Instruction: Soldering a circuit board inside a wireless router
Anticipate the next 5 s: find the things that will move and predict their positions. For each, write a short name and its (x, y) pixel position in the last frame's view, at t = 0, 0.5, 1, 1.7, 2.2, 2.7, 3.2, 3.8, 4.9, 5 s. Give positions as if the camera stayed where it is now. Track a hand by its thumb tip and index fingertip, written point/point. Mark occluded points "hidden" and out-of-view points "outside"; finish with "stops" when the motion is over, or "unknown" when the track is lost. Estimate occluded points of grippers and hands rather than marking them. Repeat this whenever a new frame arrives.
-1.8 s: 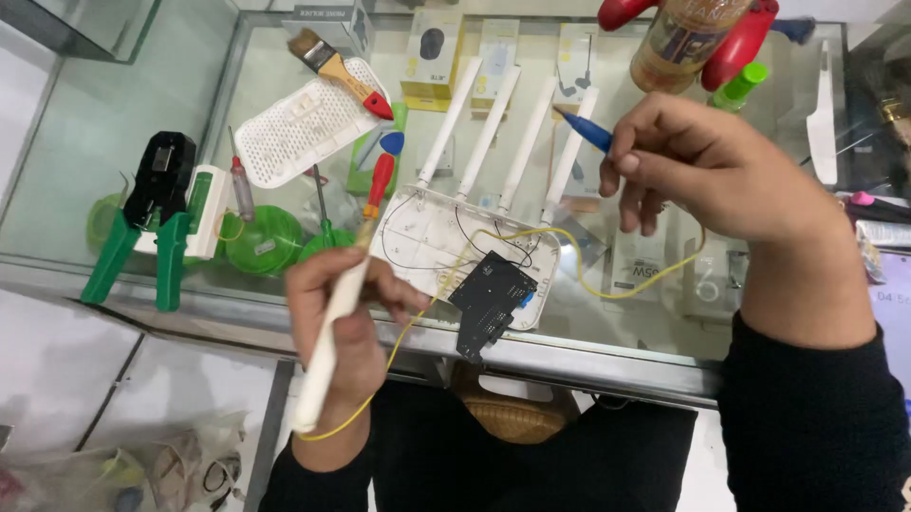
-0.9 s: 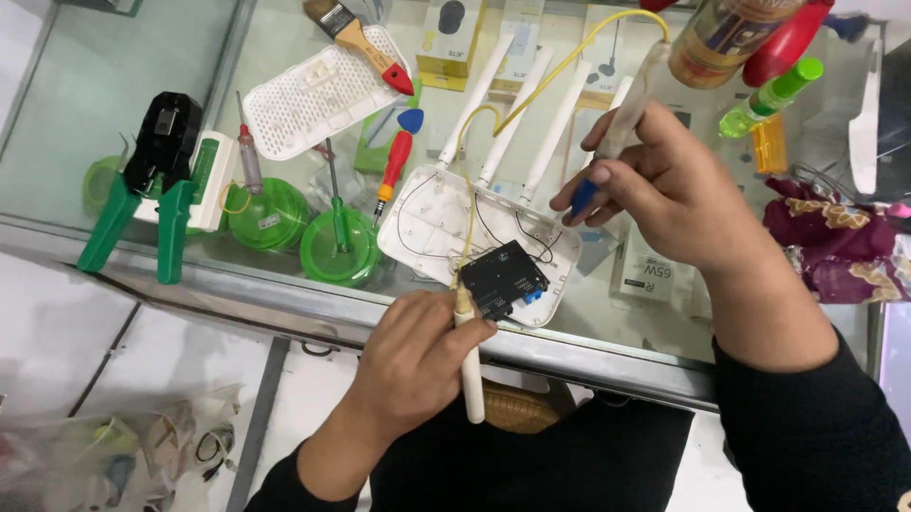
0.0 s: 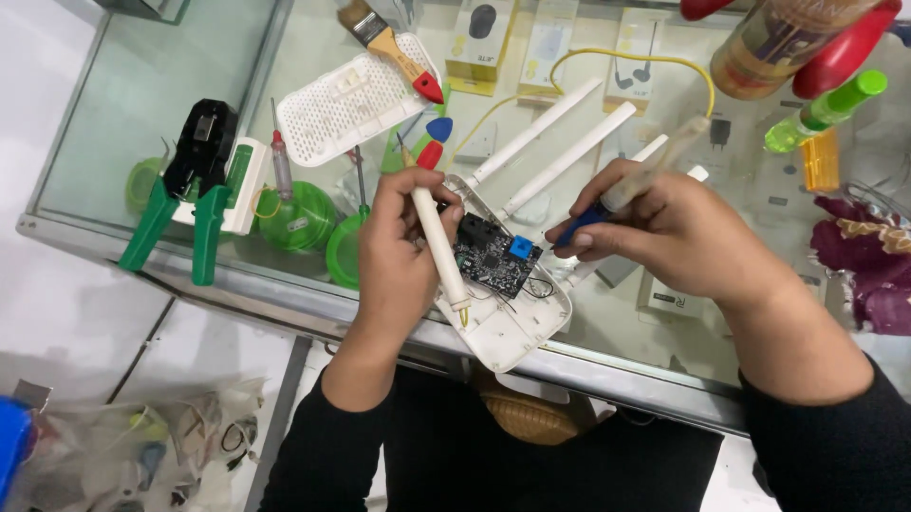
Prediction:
white pen-shaped probe with yellow wire: (437, 239) (439, 234) (436, 239) (431, 273) (441, 290) (417, 343) (446, 309) (488, 308) (450, 391) (433, 360)
blue and clear pen-shaped soldering tool: (629, 188) (632, 205) (631, 205) (638, 203) (658, 198) (640, 271) (682, 247) (685, 241) (668, 269) (661, 267)
black circuit board: (492, 257) (491, 254) (491, 256) (493, 270) (495, 277) (484, 319) (502, 292) (515, 289) (497, 336) (492, 325)
white router casing with four antennas: (492, 279) (492, 280) (492, 281) (491, 284) (488, 282) (470, 273) (477, 277) (465, 262) stops
left hand: (458, 212)/(440, 185) (454, 209)/(438, 181) (454, 213)/(439, 184) (457, 254)/(439, 217) (459, 258)/(444, 241) (444, 324)/(431, 309) (473, 275)/(460, 252) (483, 277)/(502, 257) (469, 365)/(473, 375) (450, 335)/(456, 333)
right hand: (580, 233)/(571, 233) (575, 246)/(560, 227) (575, 246)/(556, 230) (578, 243)/(559, 227) (590, 237)/(572, 217) (563, 318)/(536, 284) (597, 284)/(578, 240) (590, 279)/(571, 245) (578, 322)/(551, 288) (576, 316)/(547, 279)

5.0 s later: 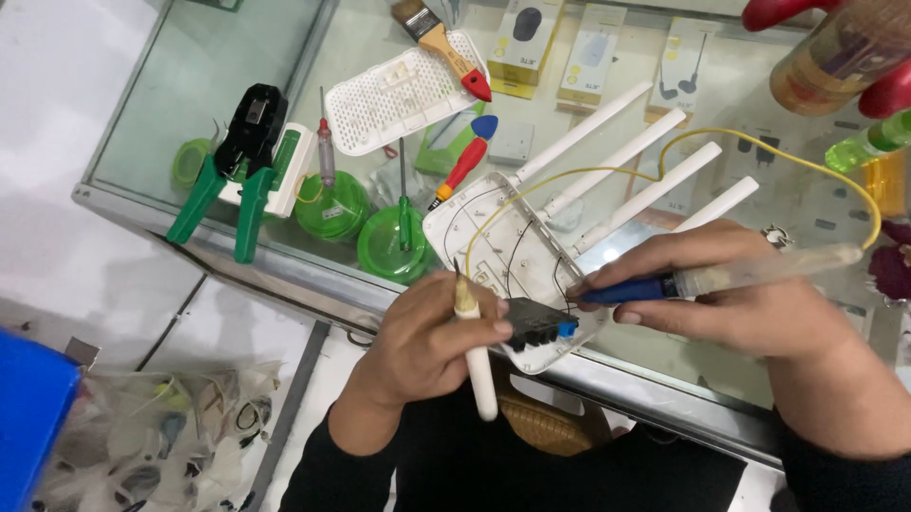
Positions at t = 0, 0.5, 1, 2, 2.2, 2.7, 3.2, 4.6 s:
white pen-shaped probe with yellow wire: (475, 353) (451, 374) (456, 379) (478, 357) (501, 315) (508, 267) (552, 207) (493, 267)
blue and clear pen-shaped soldering tool: (719, 277) (665, 329) (629, 350) (655, 313) (688, 278) (712, 249) (712, 199) (664, 223)
black circuit board: (535, 323) (509, 330) (505, 332) (522, 327) (543, 309) (550, 272) (551, 262) (531, 262)
white router casing with four antennas: (512, 265) (501, 263) (501, 263) (501, 263) (516, 261) (535, 266) (533, 278) (516, 267)
left hand: (492, 329)/(501, 327) (469, 350)/(468, 350) (477, 351)/(472, 353) (493, 326)/(497, 326) (505, 286)/(523, 276) (524, 238)/(531, 209) (537, 209)/(544, 172) (526, 260)/(515, 223)
right hand: (623, 322)/(595, 281) (577, 376)/(544, 342) (550, 396)/(521, 364) (558, 354)/(545, 334) (584, 311)/(574, 289) (610, 266)/(599, 237) (625, 201)/(624, 190) (593, 226)/(596, 199)

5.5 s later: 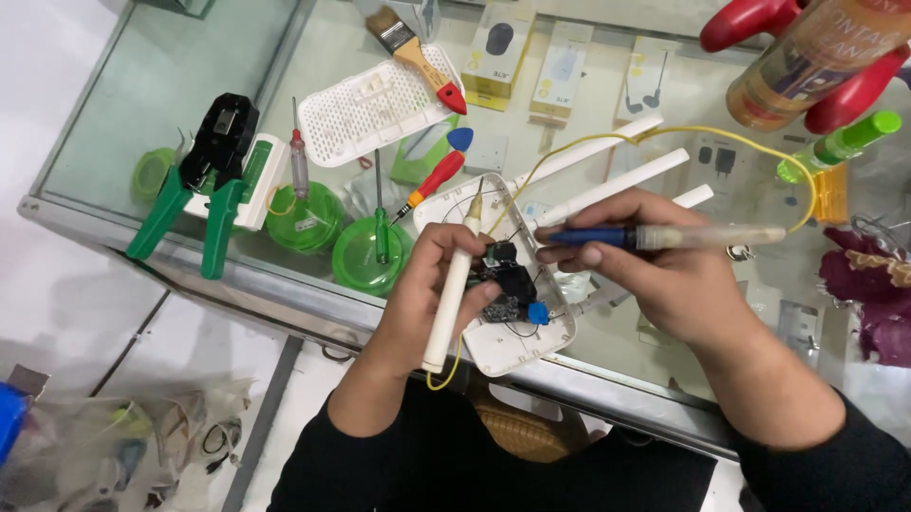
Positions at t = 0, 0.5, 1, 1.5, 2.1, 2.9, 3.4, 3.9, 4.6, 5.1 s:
white pen-shaped probe with yellow wire: (454, 289) (450, 325) (453, 329) (457, 316) (458, 318) (462, 309) (484, 291) (479, 305) (403, 369) (420, 355)
blue and clear pen-shaped soldering tool: (662, 238) (653, 295) (649, 312) (652, 328) (650, 314) (642, 369) (671, 328) (672, 351) (674, 335) (672, 332)
black circuit board: (508, 284) (513, 327) (515, 332) (516, 331) (516, 328) (517, 309) (534, 288) (533, 291) (519, 291) (515, 298)
left hand: (492, 289)/(475, 251) (491, 310)/(481, 300) (495, 312)/(484, 302) (490, 313)/(489, 292) (493, 312)/(491, 289) (497, 300)/(497, 273) (522, 283)/(512, 246) (520, 285)/(510, 256) (446, 346)/(473, 331) (481, 339)/(464, 308)
right hand: (584, 253)/(576, 225) (569, 335)/(545, 303) (563, 356)/(536, 317) (552, 353)/(541, 330) (557, 348)/(545, 319) (539, 354)/(539, 314) (560, 292)/(551, 269) (558, 304)/(544, 290) (556, 292)/(553, 279) (557, 288)/(553, 280)

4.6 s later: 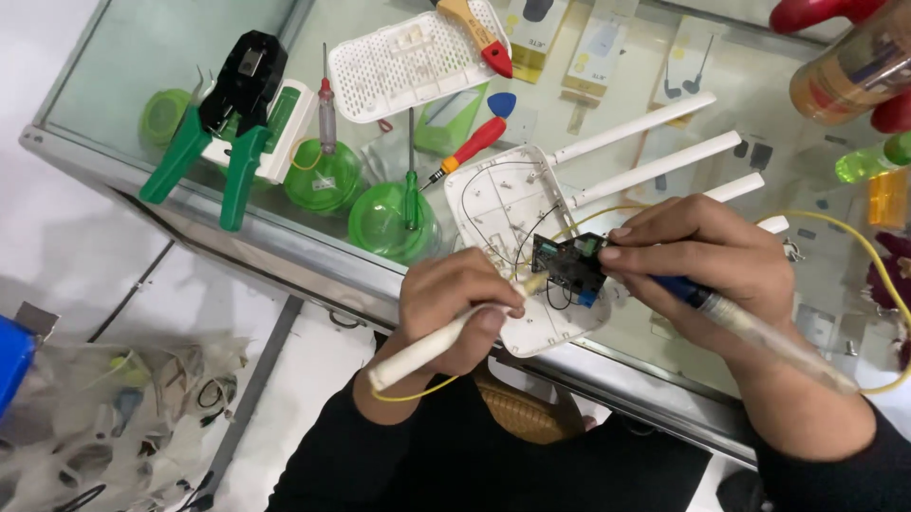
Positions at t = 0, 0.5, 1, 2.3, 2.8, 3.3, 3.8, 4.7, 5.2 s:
white pen-shaped probe with yellow wire: (444, 337) (461, 325) (495, 327) (517, 289) (523, 299) (511, 291) (517, 289) stops
blue and clear pen-shaped soldering tool: (743, 326) (742, 322) (742, 313) (765, 334) (804, 361) (732, 335) (767, 342) (739, 349) (748, 348)
black circuit board: (569, 266) (567, 273) (573, 274) (591, 288) (602, 301) (587, 294) (602, 291) (596, 274) (600, 279)
left hand: (498, 316)/(517, 304) (525, 314)/(517, 279) (551, 308)/(538, 275) (554, 274)/(577, 246) (575, 282)/(577, 264) (563, 271)/(566, 251) (565, 272)/(567, 253) (555, 264)/(572, 238) (564, 263)/(578, 235)
right hand: (609, 270)/(611, 256) (610, 267)/(609, 257) (606, 280)/(605, 255) (619, 335)/(661, 289) (664, 382)/(638, 307) (658, 311)/(660, 249) (677, 323)/(638, 283) (630, 316)/(632, 281) (642, 304)/(636, 279)

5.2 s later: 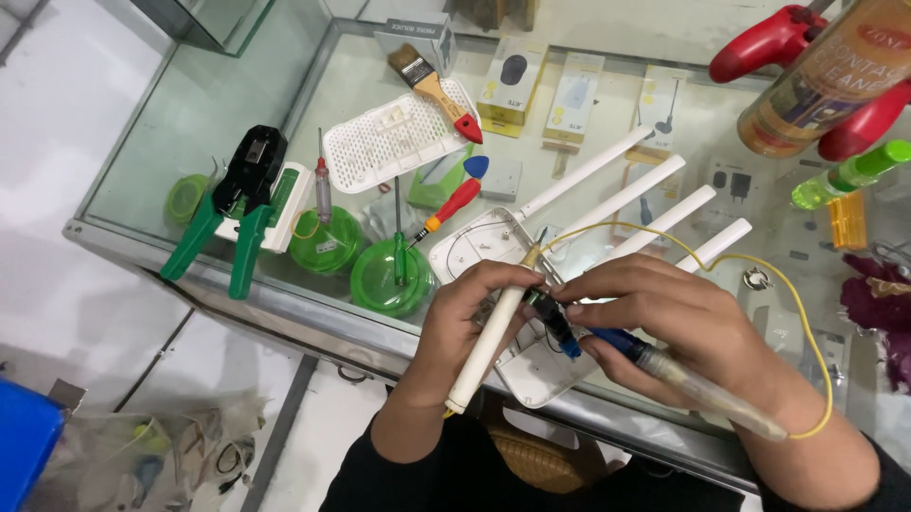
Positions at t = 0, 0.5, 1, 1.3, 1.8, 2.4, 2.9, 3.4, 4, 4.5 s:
white pen-shaped probe with yellow wire: (491, 334) (498, 333) (497, 334) (498, 332) (500, 332) (502, 331) (509, 329) (462, 356) (474, 357) (482, 356)
blue and clear pen-shaped soldering tool: (676, 377) (681, 381) (695, 375) (687, 362) (695, 364) (689, 368) (694, 354) (690, 352) (712, 366) (653, 389)
black circuit board: (554, 321) (554, 318) (554, 318) (554, 313) (555, 314) (556, 314) (557, 311) (540, 316) (523, 321) (527, 322)
left hand: (529, 307)/(535, 281) (536, 307)/(539, 280) (535, 308)/(544, 281) (535, 306)/(542, 275) (535, 305)/(542, 275) (537, 306)/(545, 277) (542, 304)/(545, 267) (522, 332)/(511, 296) (542, 354)/(503, 302) (540, 351)/(512, 297)
right hand: (584, 343)/(574, 321) (579, 330)/(556, 311) (583, 336)/(560, 315) (575, 343)/(594, 320) (576, 337)/(604, 332) (578, 336)/(601, 329) (581, 323)/(615, 318) (580, 320)/(614, 315) (597, 357)/(626, 326) (558, 359)/(566, 338)

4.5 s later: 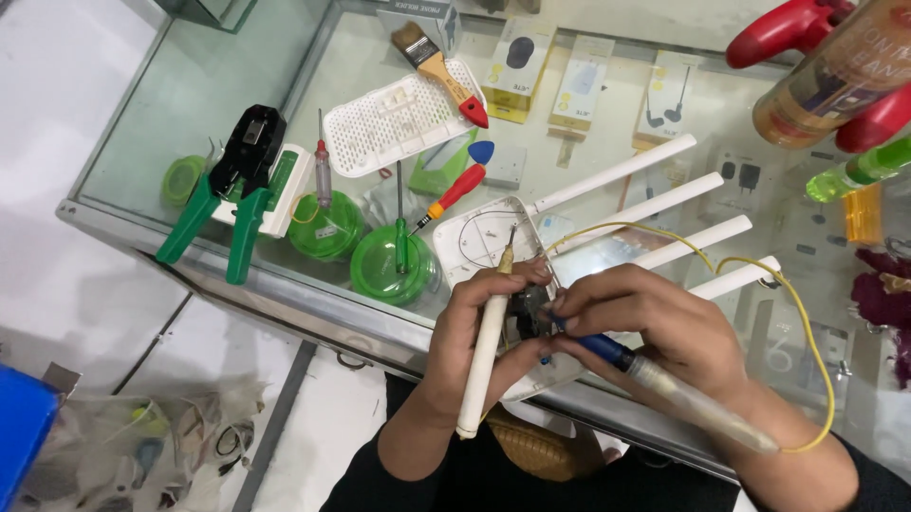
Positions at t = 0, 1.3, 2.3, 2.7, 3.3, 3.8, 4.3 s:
white pen-shaped probe with yellow wire: (485, 347) (485, 344) (491, 344) (488, 343) (510, 352) (526, 359) (535, 351)
blue and clear pen-shaped soldering tool: (662, 384) (636, 379) (636, 392) (632, 384) (655, 398) (632, 408) (643, 404)
black circuit board: (532, 313) (527, 310) (535, 313) (534, 311) (547, 315) (556, 313) (563, 302)
left hand: (545, 343)/(518, 287) (543, 339)/(516, 283) (549, 338)/(523, 284) (545, 335)/(525, 282) (565, 341)/(533, 286) (562, 331)/(544, 284) (574, 320)/(554, 271)
right hand: (564, 352)/(573, 330) (543, 345)/(549, 311) (556, 339)/(559, 313) (550, 330)/(560, 311) (547, 348)/(579, 320) (550, 351)/(577, 321) (570, 338)/(596, 313)

